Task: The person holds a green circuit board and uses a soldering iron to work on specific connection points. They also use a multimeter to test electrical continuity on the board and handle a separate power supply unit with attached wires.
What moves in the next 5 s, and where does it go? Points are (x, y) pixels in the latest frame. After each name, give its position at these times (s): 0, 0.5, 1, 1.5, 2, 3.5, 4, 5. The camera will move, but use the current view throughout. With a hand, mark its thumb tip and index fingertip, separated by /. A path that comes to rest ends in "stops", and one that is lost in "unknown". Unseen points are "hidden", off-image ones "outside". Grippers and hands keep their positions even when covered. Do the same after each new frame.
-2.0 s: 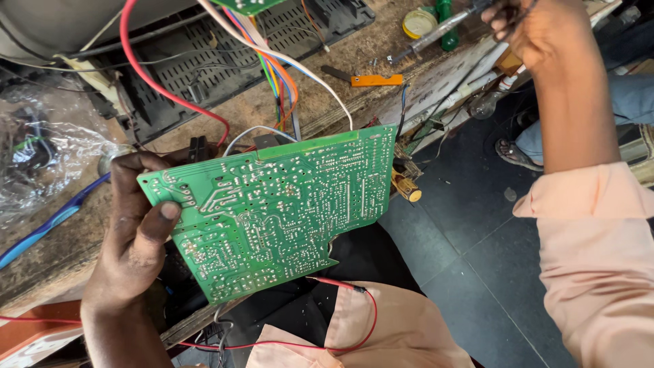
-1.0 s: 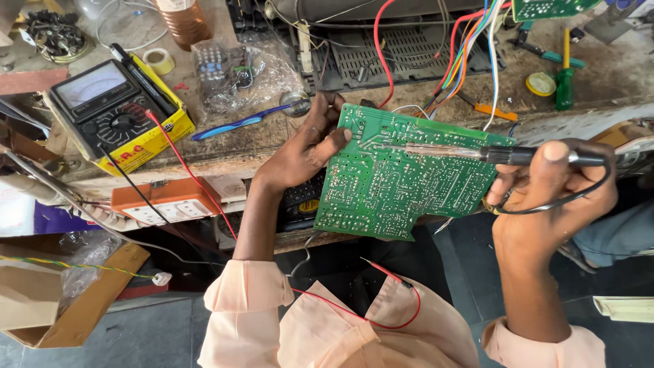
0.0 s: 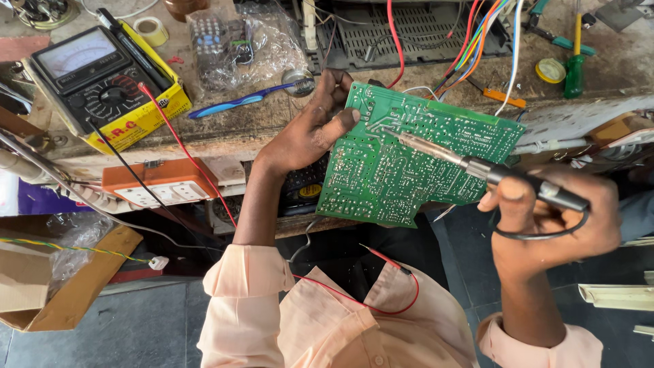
black-handled soldering iron: (472, 166) (472, 163) (467, 169) (478, 160) (487, 132) (624, 83) (581, 83) hidden
left hand: (354, 114)/(343, 72) (352, 116)/(347, 75) (351, 118)/(340, 72) (352, 118)/(350, 78) (352, 118)/(341, 72) (348, 115)/(346, 93) (350, 115)/(346, 97) (347, 113)/(340, 95)
right hand: (516, 187)/(542, 180) (508, 182)/(548, 168) (510, 193)/(541, 177) (533, 173)/(540, 168) (536, 135)/(552, 129) outside/(652, 97) (645, 95)/(635, 104) (644, 94)/(639, 104)

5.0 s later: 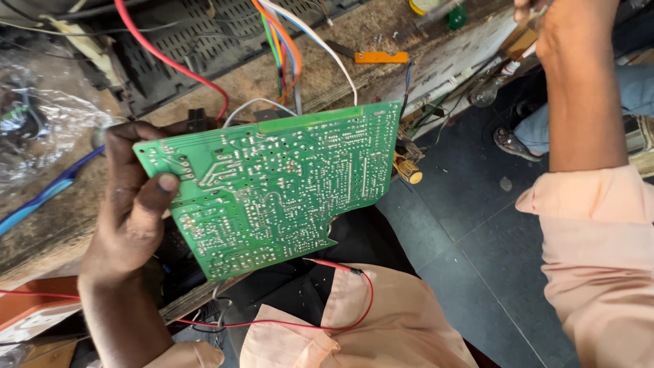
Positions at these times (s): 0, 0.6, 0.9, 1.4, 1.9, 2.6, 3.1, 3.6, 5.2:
green circuit board: (276, 185) (286, 197) (284, 200) (282, 191) (284, 192) (283, 191) (286, 193) (291, 192) (285, 188)
black-handled soldering iron: hidden (473, 80) (345, 149) (330, 165) (325, 180) (310, 183) (459, 112) (513, 8) hidden
left hand: (173, 178)/(162, 152) (184, 181)/(173, 132) (182, 186)/(175, 132) (185, 174)/(166, 118) (187, 174)/(177, 120) (190, 171)/(163, 117) (182, 175)/(143, 118) (185, 176)/(176, 143) (190, 175)/(179, 141)
right hand: outside/(537, 9) (561, 52)/(539, 77) (408, 128)/(423, 129) (381, 174)/(406, 150) (374, 200)/(404, 159) (353, 203)/(387, 155) (553, 121)/(540, 95) outside unknown

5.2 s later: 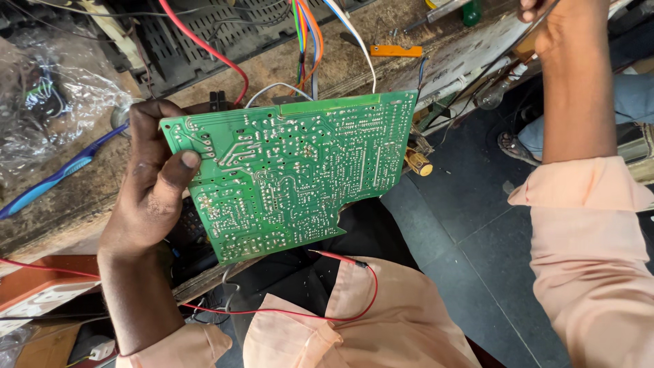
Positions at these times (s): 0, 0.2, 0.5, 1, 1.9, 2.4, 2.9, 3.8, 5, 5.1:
green circuit board: (290, 172) (293, 172) (305, 174) (284, 182) (283, 179) (285, 179) (290, 176) (291, 182) (294, 166) (295, 166)
black-handled soldering iron: hidden hidden hidden (346, 130) (329, 151) (337, 195) (345, 196) (547, 71) (498, 14) (502, 14)
left hand: (194, 156)/(183, 122) (194, 157)/(183, 125) (194, 163)/(180, 122) (188, 164)/(176, 114) (188, 163)/(171, 106) (190, 163)/(177, 111) (193, 160)/(171, 103) (187, 160)/(176, 123) (202, 152)/(190, 117) (203, 151)/(189, 117)

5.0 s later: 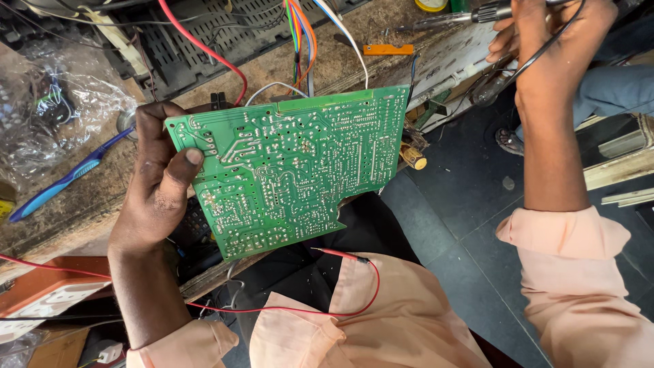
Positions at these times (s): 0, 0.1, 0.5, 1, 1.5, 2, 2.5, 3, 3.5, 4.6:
green circuit board: (289, 167) (290, 166) (289, 165) (305, 166) (293, 176) (288, 174) (294, 173) (291, 170) stops
black-handled soldering iron: (482, 14) (485, 15) (483, 14) (551, 45) (352, 159) (344, 162) (412, 142) (496, 23) (478, 26) (486, 35)
left hand: (199, 153)/(186, 121) (199, 153)/(186, 121) (196, 153)/(184, 120) (204, 149)/(193, 113) (196, 159)/(183, 115) (194, 159)/(178, 110) (194, 155)/(184, 116) (193, 152)/(183, 121) (199, 154)/(188, 125) (199, 153)/(191, 126)
right hand: outside/(521, 8) outside/(523, 11) (535, 3)/(530, 6) (579, 34)/(564, 44) (406, 145)/(405, 141) (391, 152)/(394, 146) (483, 132)/(484, 123) (547, 11)/(546, 20) (520, 15)/(521, 23) (536, 19)/(524, 31)

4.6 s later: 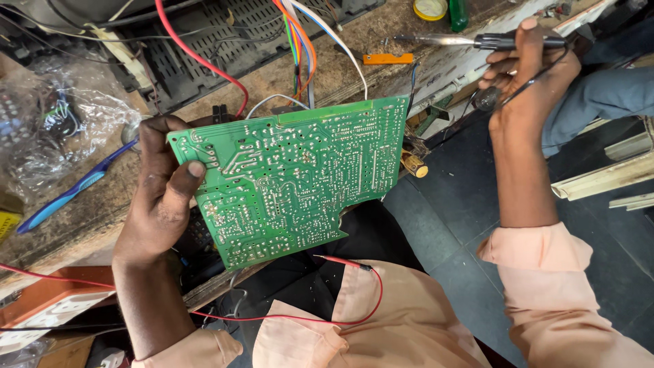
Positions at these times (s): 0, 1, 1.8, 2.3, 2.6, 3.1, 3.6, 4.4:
black-handled soldering iron: (482, 41) (354, 172) (351, 184) (356, 177) (408, 164) (484, 38) (473, 37) (481, 35)
left hand: (199, 166)/(191, 139) (200, 170)/(187, 131) (197, 169)/(185, 125) (200, 170)/(188, 127) (205, 166)/(194, 133) stops
right hand: (532, 25)/(521, 37) (400, 172)/(403, 155) (392, 191)/(400, 166) (401, 185)/(420, 156) (473, 170)/(484, 152) (532, 35)/(531, 34) (516, 33)/(516, 33) (532, 17)/(534, 20)

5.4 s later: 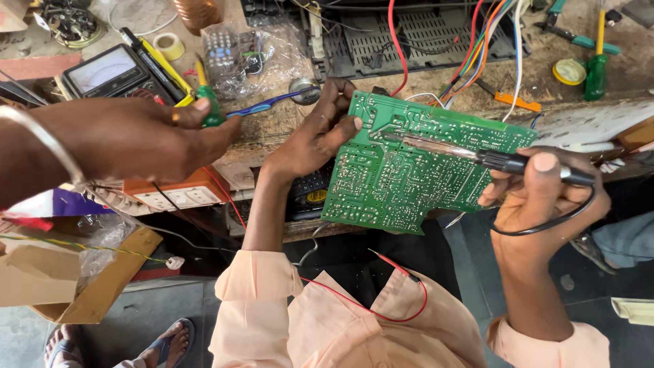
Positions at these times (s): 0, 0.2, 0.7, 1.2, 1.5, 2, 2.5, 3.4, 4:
black-handled soldering iron: (484, 158) (475, 160) (470, 157) (471, 160) (470, 159) (485, 150) (488, 149) (634, 106) (625, 108)
right hand: (546, 158)/(536, 155) (530, 165)/(531, 158) (526, 161)/(526, 156) (522, 167)/(522, 155) (516, 164)/(508, 156) (537, 150)/(519, 154) (550, 155)/(528, 158) outside outside

